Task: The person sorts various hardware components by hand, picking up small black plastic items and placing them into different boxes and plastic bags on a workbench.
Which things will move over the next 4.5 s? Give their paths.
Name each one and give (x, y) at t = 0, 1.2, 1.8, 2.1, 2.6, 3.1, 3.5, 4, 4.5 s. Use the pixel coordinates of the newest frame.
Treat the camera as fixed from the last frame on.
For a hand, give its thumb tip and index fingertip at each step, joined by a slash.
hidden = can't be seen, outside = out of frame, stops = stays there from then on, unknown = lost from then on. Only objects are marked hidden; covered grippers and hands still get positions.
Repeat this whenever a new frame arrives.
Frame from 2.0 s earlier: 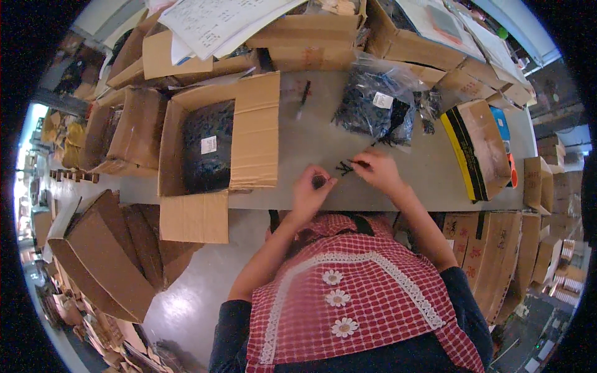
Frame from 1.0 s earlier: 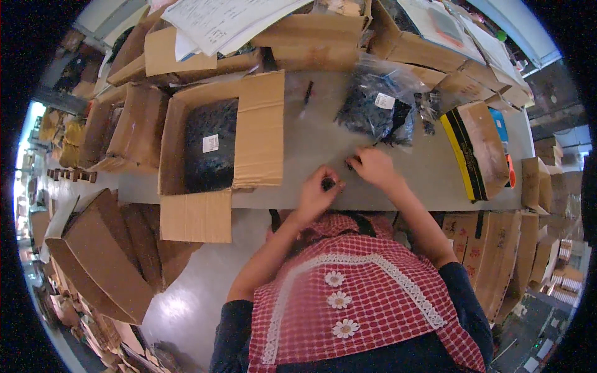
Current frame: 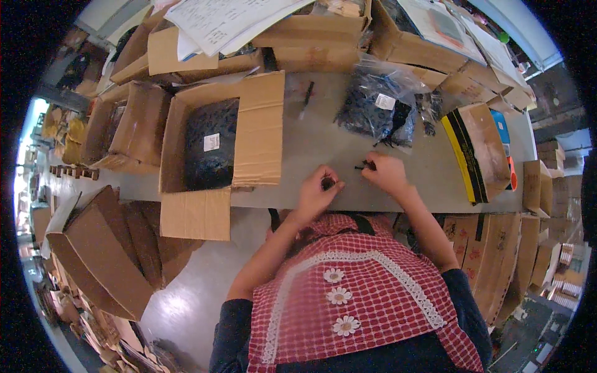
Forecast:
small clear bag of black parts: (327, 184) (340, 179) (360, 177) (363, 178) hidden hidden hidden hidden hidden
small clear zip bag: hidden hidden hidden hidden hidden hidden hidden (491, 157) (476, 153)
left hand: (341, 184)/(333, 179) (348, 181)/(347, 174) (363, 170)/(360, 168) (368, 170)/(366, 167) (359, 156)/(358, 155) (361, 146)/(365, 145) (365, 149)/(370, 147) (370, 151)/(373, 143) (371, 156)/(372, 149)
right hand: (365, 170)/(369, 163) (356, 178)/(357, 172) (366, 175)/(366, 169) (363, 179)/(365, 168) (402, 163)/(402, 159) (466, 147)/(468, 147) (489, 152)/(489, 151) (491, 154)/(492, 153) (477, 146)/(475, 149)

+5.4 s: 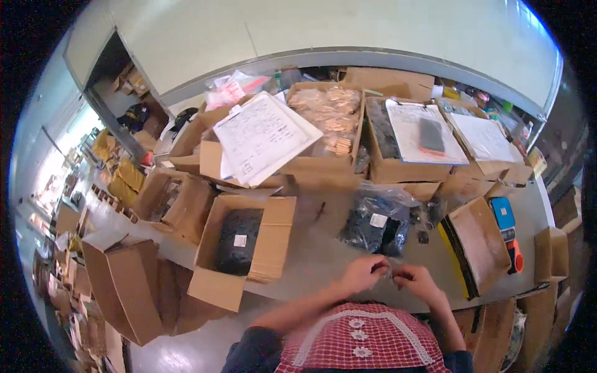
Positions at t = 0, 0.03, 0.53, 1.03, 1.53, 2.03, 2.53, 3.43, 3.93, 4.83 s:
small clear bag of black parts: hidden hidden hidden hidden hidden (346, 271) hidden hidden hidden (386, 263)
small clear zip bag: (389, 271) (388, 271) (379, 277) (351, 284) (338, 275) (333, 275) (337, 272) (350, 275) (345, 275) (365, 271)
left hand: (385, 271)/(387, 263) (384, 271)/(387, 264) (380, 274)/(375, 272) (353, 270)/(355, 278) (339, 268)/(341, 266) (337, 275)/(335, 275) (332, 269)/(330, 268) (345, 275)/(350, 261) (352, 275)/(345, 273) (373, 276)/(368, 271)
right hand: (397, 279)/(396, 276) (396, 279)/(396, 277) (380, 280)/(382, 279) (356, 281)/(357, 282) (343, 272)/(344, 275) (341, 277)/(343, 267) (351, 279)/(349, 276) (355, 282)/(358, 274) (371, 255)/(378, 237) (391, 262)/(390, 255)

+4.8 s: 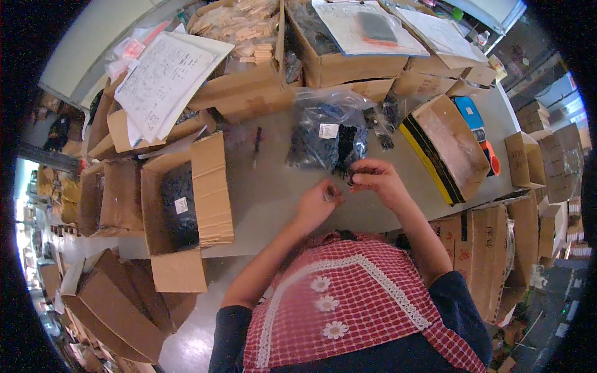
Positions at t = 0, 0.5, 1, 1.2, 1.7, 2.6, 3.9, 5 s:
small clear bag of black parts: (353, 180) (344, 187) (343, 192) (341, 191) (339, 190) (359, 176) (354, 179) (353, 185)
small clear zip bag: (329, 194) (328, 193) (332, 195) (330, 195) (332, 194) (315, 191) stops
left hand: (341, 197)/(333, 193) (340, 196)/(334, 190) (343, 195)/(336, 188) (342, 194)/(335, 187) (345, 197)/(342, 184) (331, 189)/(322, 188) (334, 193)/(324, 192) (334, 196)/(326, 195)
right hand: (358, 178)/(354, 170) (352, 183)/(345, 176) (349, 186)/(341, 181) (346, 185)/(338, 179) (341, 184)/(338, 177) (350, 179)/(355, 173) (351, 182)/(357, 173) (350, 189)/(353, 179)

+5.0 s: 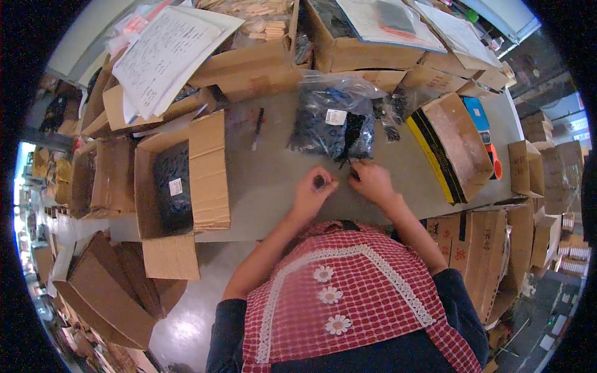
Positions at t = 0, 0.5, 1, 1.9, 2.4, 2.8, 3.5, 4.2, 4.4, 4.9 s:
small clear bag of black parts: (355, 174) hidden hidden (361, 174) (364, 172) (367, 169) (362, 168) (366, 163) (367, 162) hidden
bunch of small black plastic pins: (345, 163) (347, 172) (350, 183) (352, 162) (350, 169) (354, 165) (347, 162) (344, 158) (352, 157) (342, 158)
right hand: (352, 178)/(356, 169) (345, 171)/(353, 168) (348, 192)/(349, 179) (360, 167)/(358, 160) (354, 173)/(353, 167) (357, 174)/(366, 167) (347, 169)/(350, 163) (345, 164)/(347, 154) (357, 163)/(358, 154) (349, 165)/(348, 152)

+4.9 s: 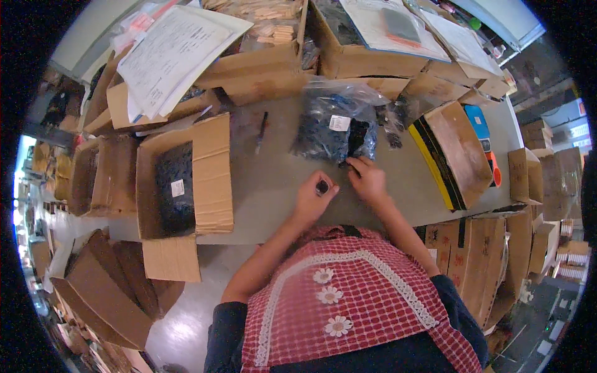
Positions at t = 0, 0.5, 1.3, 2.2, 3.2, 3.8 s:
small clear zip bag: (322, 187) (331, 190) (327, 190) (327, 192) (330, 193) (338, 188)
bunch of small black plastic pins: (344, 164) (344, 184) hidden hidden hidden hidden
left hand: (337, 187)/(329, 185) (340, 194)/(336, 186) (341, 193)/(335, 189) (342, 195)/(336, 191) (339, 196)/(339, 178) (336, 197)/(340, 179)
right hand: (351, 171)/(350, 158) (349, 188)/(344, 181) (346, 167)/(346, 156) (369, 174)/(370, 170) (344, 195)/(342, 188) (350, 194)/(349, 183)

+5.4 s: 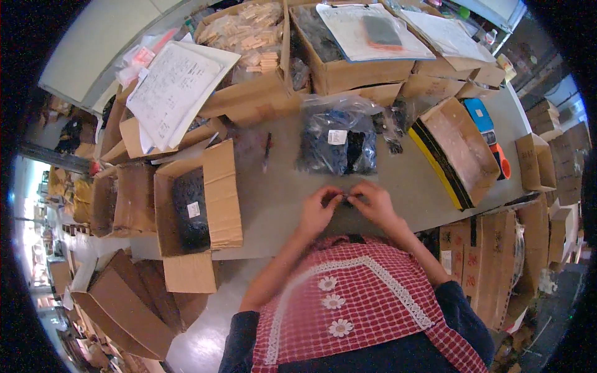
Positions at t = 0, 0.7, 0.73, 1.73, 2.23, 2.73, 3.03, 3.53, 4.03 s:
small clear zip bag: (343, 198) (338, 204) (337, 205) (322, 195) (324, 195) (327, 196) hidden hidden hidden
small empty clear zip bag: hidden hidden hidden hidden (472, 143) (478, 156) (380, 178) (360, 185) (356, 203)
left hand: (340, 197)/(338, 192) (334, 199)/(331, 195) (334, 198)/(330, 195) (330, 193)/(330, 188) (333, 195)/(332, 185) (336, 197)/(337, 187) (364, 190)/(364, 174) (355, 190)/(357, 183) (351, 194)/(346, 197)
right hand: (351, 199)/(355, 193) (347, 210)/(350, 201) (348, 210)/(351, 201) (476, 149)/(477, 145) (474, 152)/(476, 149) (478, 153)/(472, 164) (403, 187)/(404, 179) (367, 197)/(368, 192) (361, 216)/(360, 208)

